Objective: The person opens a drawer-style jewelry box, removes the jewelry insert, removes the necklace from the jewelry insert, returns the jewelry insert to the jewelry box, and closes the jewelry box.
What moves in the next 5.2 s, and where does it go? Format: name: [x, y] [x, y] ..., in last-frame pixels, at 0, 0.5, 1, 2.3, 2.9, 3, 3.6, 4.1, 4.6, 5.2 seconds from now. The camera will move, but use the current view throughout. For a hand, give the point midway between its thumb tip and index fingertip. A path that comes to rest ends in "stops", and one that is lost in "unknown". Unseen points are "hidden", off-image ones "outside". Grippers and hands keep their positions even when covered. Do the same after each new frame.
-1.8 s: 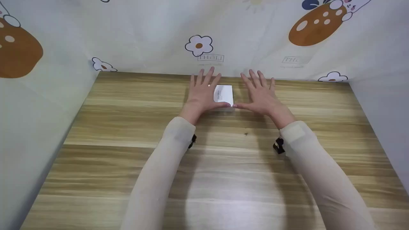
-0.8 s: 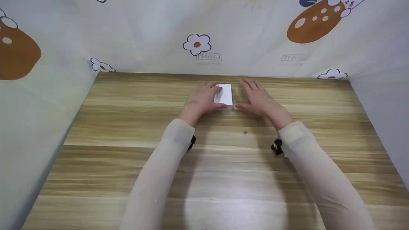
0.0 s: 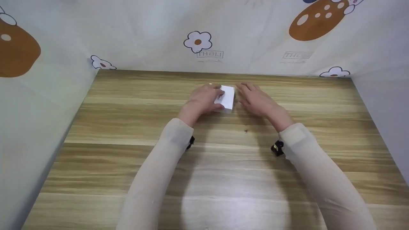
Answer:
white jewelry box sleeve: [222, 97] [223, 101] [224, 103] [224, 106] [223, 111] [223, 111] [222, 115] stops
left hand: [221, 102] [221, 106] [221, 110] [224, 116] [222, 120] [222, 121] [221, 124] [221, 121] stops
right hand: [235, 94] [234, 98] [233, 103] [238, 110] [237, 115] [237, 116] [237, 119] [237, 120] [236, 122] [234, 124]

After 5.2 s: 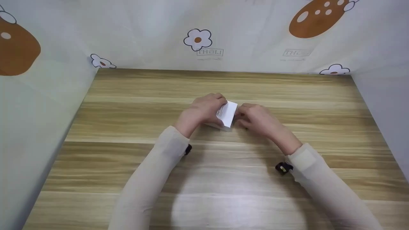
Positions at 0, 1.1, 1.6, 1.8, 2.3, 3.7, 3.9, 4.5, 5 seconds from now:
right hand: [234, 121] [232, 120] [233, 119] [233, 120] [234, 120] [239, 121] [239, 122] [241, 122] [243, 122]

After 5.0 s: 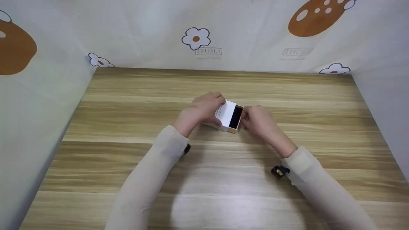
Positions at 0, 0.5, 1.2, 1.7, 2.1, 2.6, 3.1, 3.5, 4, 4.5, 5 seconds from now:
right hand: [242, 122] [242, 123] [246, 124] [248, 124] [249, 125] [250, 124] [251, 125] [251, 125] stops

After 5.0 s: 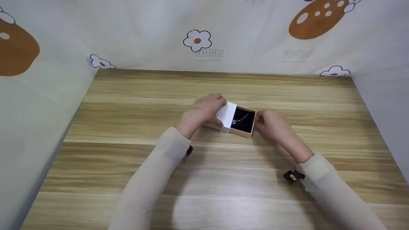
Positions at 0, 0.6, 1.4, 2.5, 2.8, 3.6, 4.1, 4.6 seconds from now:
right hand: [255, 126] [256, 126] [259, 126] [258, 126] [257, 126] [259, 127] [258, 125] [258, 119]

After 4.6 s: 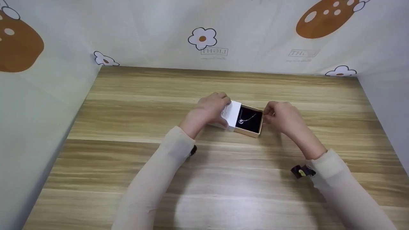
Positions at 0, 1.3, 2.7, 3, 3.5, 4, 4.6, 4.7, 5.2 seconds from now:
right hand: [263, 118] [247, 117] [246, 119] [245, 119] stops

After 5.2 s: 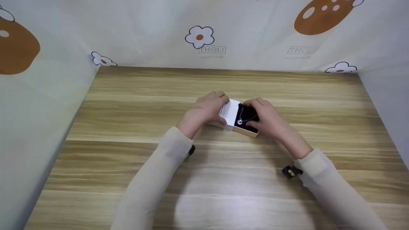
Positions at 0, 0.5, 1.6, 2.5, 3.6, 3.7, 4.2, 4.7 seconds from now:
black jewelry insert with necklace: [248, 118] [249, 118] [250, 116] [254, 106] [254, 98] [255, 97] [255, 94] [256, 91]
left hand: [224, 116] [224, 116] [224, 116] [225, 115] [234, 97] [234, 96] [237, 92] [238, 89]
right hand: [243, 115] [249, 109] [258, 109] [262, 98] [263, 89] [263, 88] [264, 84] [265, 80]

